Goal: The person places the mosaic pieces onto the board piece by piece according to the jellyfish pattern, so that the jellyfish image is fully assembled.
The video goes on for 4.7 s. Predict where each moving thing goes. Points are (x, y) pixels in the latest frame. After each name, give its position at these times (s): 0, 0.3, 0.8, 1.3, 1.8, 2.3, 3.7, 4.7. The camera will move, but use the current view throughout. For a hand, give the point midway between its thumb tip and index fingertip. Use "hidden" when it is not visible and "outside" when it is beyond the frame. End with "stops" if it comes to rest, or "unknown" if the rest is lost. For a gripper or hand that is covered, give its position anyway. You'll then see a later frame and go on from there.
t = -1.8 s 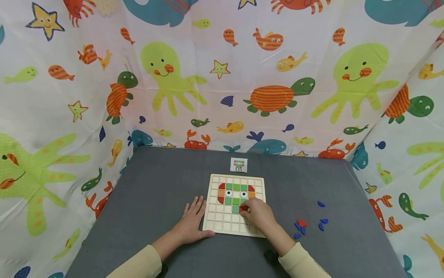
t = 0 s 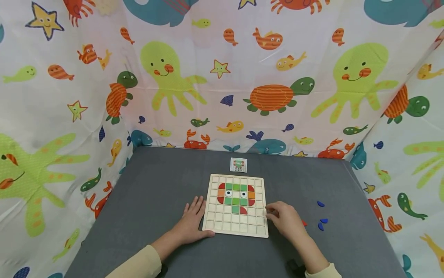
red quarter-circle mosaic piece: (305, 224) (305, 224) (305, 224) (300, 221) (303, 219) (300, 217) (244, 204) (227, 209)
right hand: (266, 211) (287, 214) (301, 223) (299, 222) (301, 219) (299, 217) (243, 204) (228, 209)

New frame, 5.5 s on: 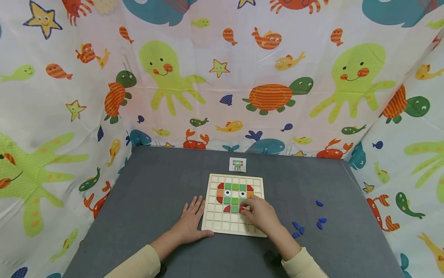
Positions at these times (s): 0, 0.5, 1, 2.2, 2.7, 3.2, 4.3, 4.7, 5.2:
blue half-circle mosaic piece: (319, 203) (319, 203) hidden (316, 203) (317, 204) (313, 203) (271, 204) (258, 208) (246, 215)
right hand: (243, 208) (267, 203) (296, 199) (317, 201) (315, 203) (311, 202) (269, 203) (257, 208) (245, 214)

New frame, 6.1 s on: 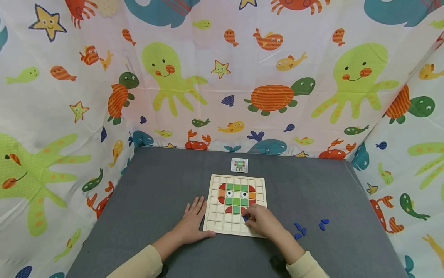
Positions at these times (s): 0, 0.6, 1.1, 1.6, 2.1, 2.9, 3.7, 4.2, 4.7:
right hand: (245, 218) (244, 218) (247, 215) (278, 213) (313, 216) (323, 218) (329, 216) (325, 216) (324, 216)

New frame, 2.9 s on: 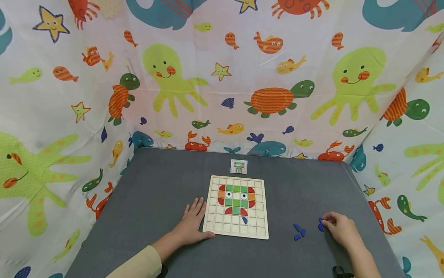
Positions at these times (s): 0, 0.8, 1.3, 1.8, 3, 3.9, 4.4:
blue half-circle mosaic piece: (322, 221) (328, 220) (327, 218) (322, 218) (320, 214) (287, 208) (264, 214)
right hand: (322, 220) (327, 218) (324, 217) (323, 217) (318, 214) (285, 207) (263, 213)

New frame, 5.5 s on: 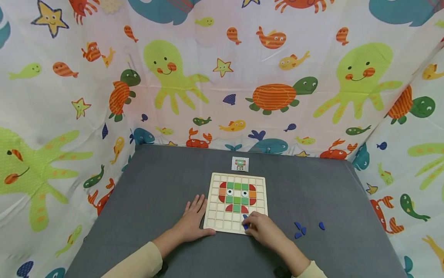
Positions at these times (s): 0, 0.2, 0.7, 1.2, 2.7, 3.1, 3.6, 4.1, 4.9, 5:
blue half-circle mosaic piece: (322, 226) (322, 226) (322, 226) (322, 226) (322, 225) (322, 222) (321, 221) (321, 223) (316, 219) (313, 217)
right hand: (245, 226) (245, 226) (245, 226) (250, 225) (320, 225) (321, 220) (323, 219) (319, 223) (313, 218) (309, 216)

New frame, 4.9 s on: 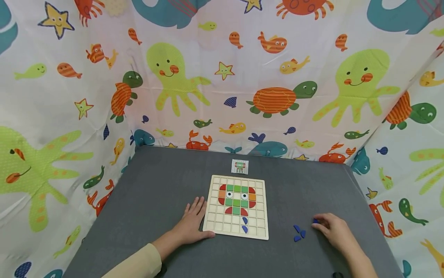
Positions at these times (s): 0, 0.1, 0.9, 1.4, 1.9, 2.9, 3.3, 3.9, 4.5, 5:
blue half-circle mosaic piece: (316, 222) (312, 219) (273, 213) (252, 213) (238, 216) (235, 218) stops
right hand: (312, 221) (309, 219) (271, 213) (250, 214) (237, 217) (234, 219) (237, 216) (275, 215) (301, 231) (298, 231)

